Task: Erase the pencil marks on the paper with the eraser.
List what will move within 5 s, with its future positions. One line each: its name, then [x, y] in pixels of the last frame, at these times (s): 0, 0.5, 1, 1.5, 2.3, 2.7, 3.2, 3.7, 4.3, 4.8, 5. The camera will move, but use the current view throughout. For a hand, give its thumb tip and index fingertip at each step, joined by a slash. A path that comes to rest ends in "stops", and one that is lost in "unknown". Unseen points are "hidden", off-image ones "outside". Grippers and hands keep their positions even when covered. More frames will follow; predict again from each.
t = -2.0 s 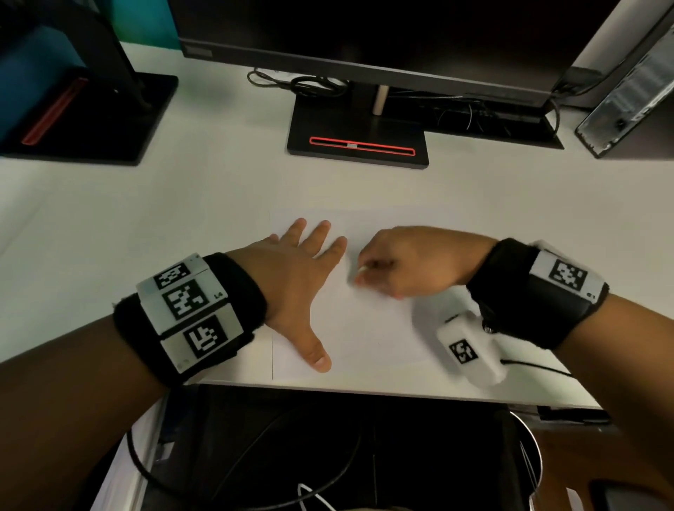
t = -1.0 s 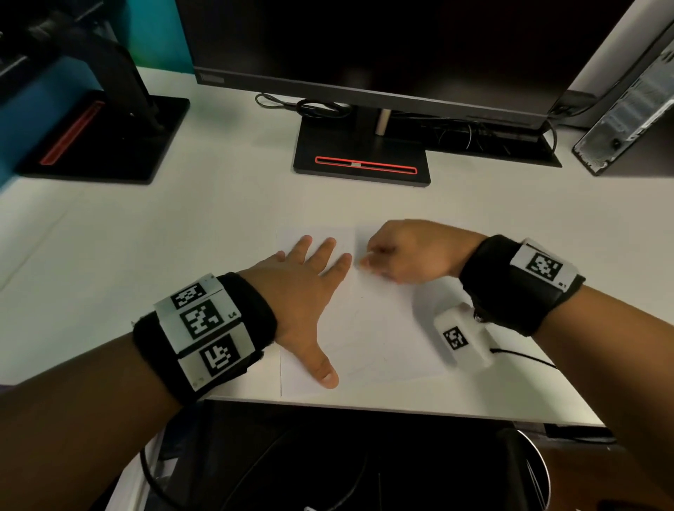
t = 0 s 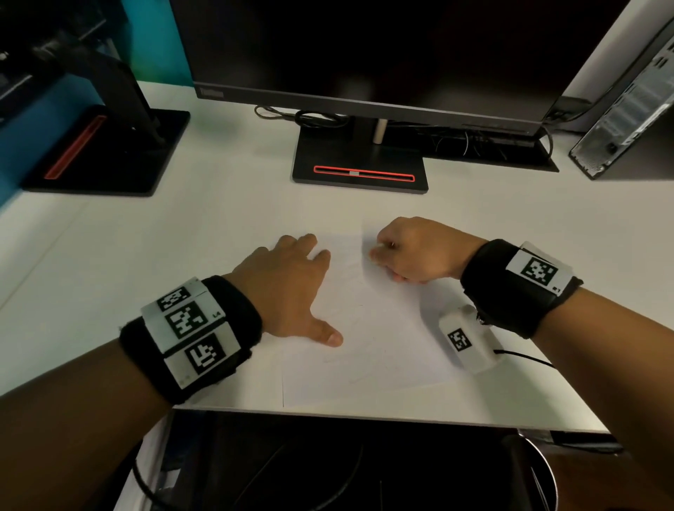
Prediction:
small white eraser: [374, 257] [354, 277] [353, 260] [352, 252] [348, 269] [339, 253] [344, 249] [344, 278] [341, 272] [340, 269] [342, 255]
left hand: [341, 343]/[326, 253] [338, 342]/[325, 251] [338, 343]/[325, 251] [338, 343]/[325, 252] [338, 343]/[325, 251] [338, 343]/[320, 249] [337, 343]/[319, 248] [339, 344]/[319, 248] [338, 344]/[320, 249] [321, 338]/[311, 248] [320, 339]/[312, 248]
right hand: [373, 248]/[393, 270] [355, 272]/[382, 286] [351, 257]/[379, 273] [348, 248]/[376, 265] [344, 262]/[374, 275] [336, 249]/[367, 261] [340, 246]/[371, 260] [340, 270]/[370, 279] [337, 267]/[368, 278] [341, 261]/[365, 276] [340, 251]/[364, 266]

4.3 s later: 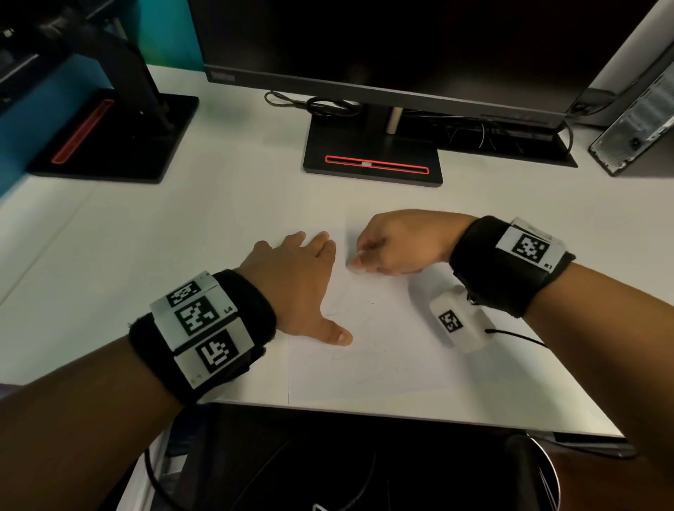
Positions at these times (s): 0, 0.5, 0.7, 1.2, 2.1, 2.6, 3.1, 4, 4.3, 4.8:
small white eraser: [353, 266] [352, 263] [354, 248] [356, 248] [340, 255] [338, 254] [333, 263] [329, 260] [334, 263] [345, 281]
left hand: [349, 338]/[331, 241] [332, 332]/[322, 240] [331, 334]/[323, 240] [330, 334]/[324, 241] [332, 334]/[323, 241] [333, 333]/[323, 241] [332, 335]/[316, 241] [330, 335]/[316, 241] [332, 335]/[316, 239] [331, 337]/[337, 245]
right hand: [349, 260]/[381, 272] [353, 254]/[377, 270] [352, 244]/[377, 260] [351, 244]/[381, 258] [337, 250]/[367, 262] [332, 249]/[362, 262] [328, 259]/[362, 268] [323, 255]/[355, 268] [329, 259]/[362, 270] [341, 276]/[362, 292]

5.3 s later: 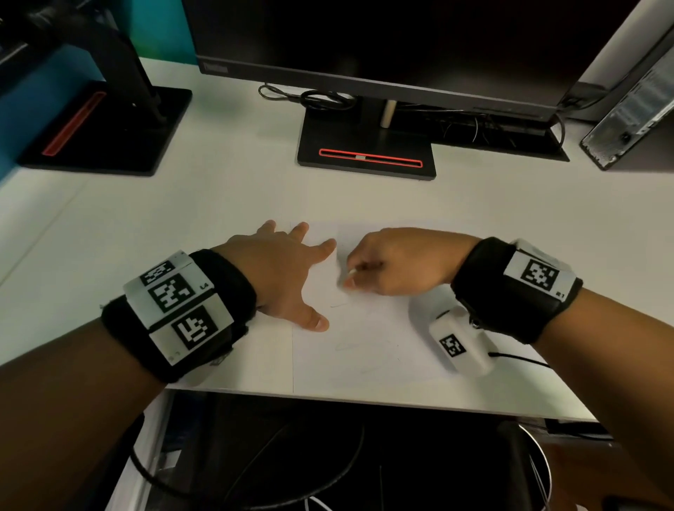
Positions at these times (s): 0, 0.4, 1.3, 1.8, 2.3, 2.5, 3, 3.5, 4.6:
small white eraser: [347, 282] [353, 270] [359, 273] [343, 296] [340, 294] [347, 276] [355, 279] [370, 289] [402, 290]
white sheet of paper: [377, 300] [377, 300] [392, 295] [395, 300] stops
left hand: [326, 327]/[331, 239] [326, 328]/[332, 239] [337, 364]/[342, 250] [336, 365]/[342, 251] [337, 368]/[343, 252] [336, 366]/[342, 251] [337, 367]/[342, 250] [338, 367]/[343, 250] [339, 372]/[344, 250]
right hand: [345, 275]/[374, 287] [350, 268]/[378, 281] [353, 271]/[381, 288] [342, 290]/[353, 308] [340, 289]/[346, 304] [343, 278]/[356, 294] [347, 281]/[374, 296] [363, 288]/[392, 300] [398, 293]/[410, 311]

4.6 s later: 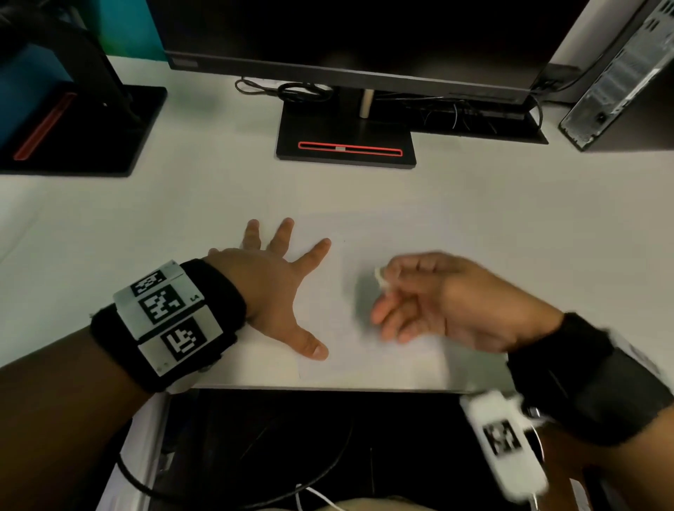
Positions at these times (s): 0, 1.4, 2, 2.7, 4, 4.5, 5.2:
small white eraser: [381, 277] [380, 225] [301, 273] [387, 196] [416, 267] [420, 276] [367, 306]
left hand: [323, 361]/[326, 241] [318, 364]/[291, 237] [320, 360]/[279, 235] [321, 359]/[278, 233] [320, 365]/[342, 256] stops
right hand: [377, 280]/[390, 297] [380, 232]/[364, 242] [309, 257]/[296, 285] [388, 196]/[378, 210] [419, 264]/[415, 276] [414, 276]/[441, 298] [369, 299]/[395, 317]

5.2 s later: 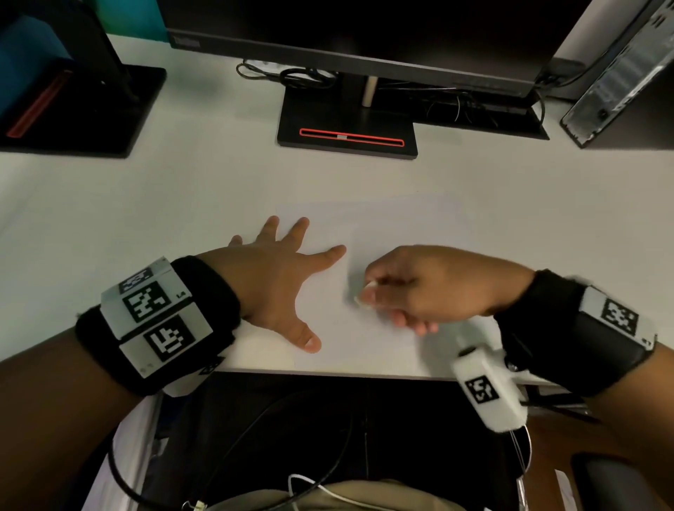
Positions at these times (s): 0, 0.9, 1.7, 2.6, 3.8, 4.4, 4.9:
small white eraser: [365, 294] [388, 311] [380, 311] [369, 321] [361, 306] [353, 300] [339, 314]
left hand: [318, 352]/[341, 245] [321, 358]/[357, 256] stops
right hand: [368, 286]/[393, 305] [384, 311]/[415, 326] [373, 315]/[400, 328] [365, 319]/[396, 331] [356, 305]/[388, 317] [347, 300]/[369, 319] [337, 309]/[362, 324]

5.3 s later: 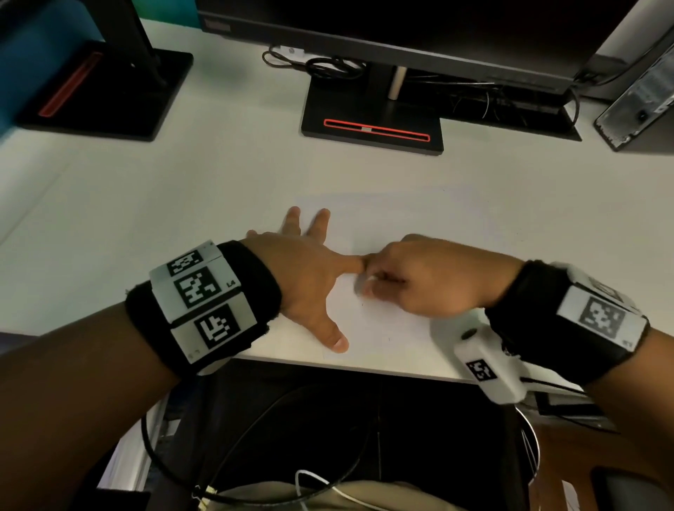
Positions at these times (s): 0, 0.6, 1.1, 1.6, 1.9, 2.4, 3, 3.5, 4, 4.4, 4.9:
small white eraser: [366, 283] [358, 277] [371, 284] [430, 269] [386, 319] [420, 245] [524, 216] [586, 217] [550, 202] [502, 169] [421, 218]
white sheet of paper: [397, 271] [397, 271] [397, 271] [397, 271] [414, 281] [406, 283] [409, 288] [408, 281] [388, 294] stops
left hand: [345, 352]/[373, 257] [340, 353]/[359, 228] [339, 355]/[350, 227] [340, 354]/[346, 230] [338, 355]/[348, 231] [333, 359]/[348, 228] [334, 353]/[343, 228] [335, 321]/[329, 250] [300, 335]/[334, 232] [298, 338]/[330, 233] [299, 334]/[330, 228]
right hand: [360, 286]/[373, 306] [351, 281]/[383, 298] [362, 287]/[400, 302] [424, 272]/[407, 290] [399, 302]/[389, 318] [419, 247]/[399, 255] [516, 214]/[507, 218] [576, 218]/[571, 226] [539, 202]/[534, 210] [492, 172]/[482, 180] [416, 216]/[439, 239]

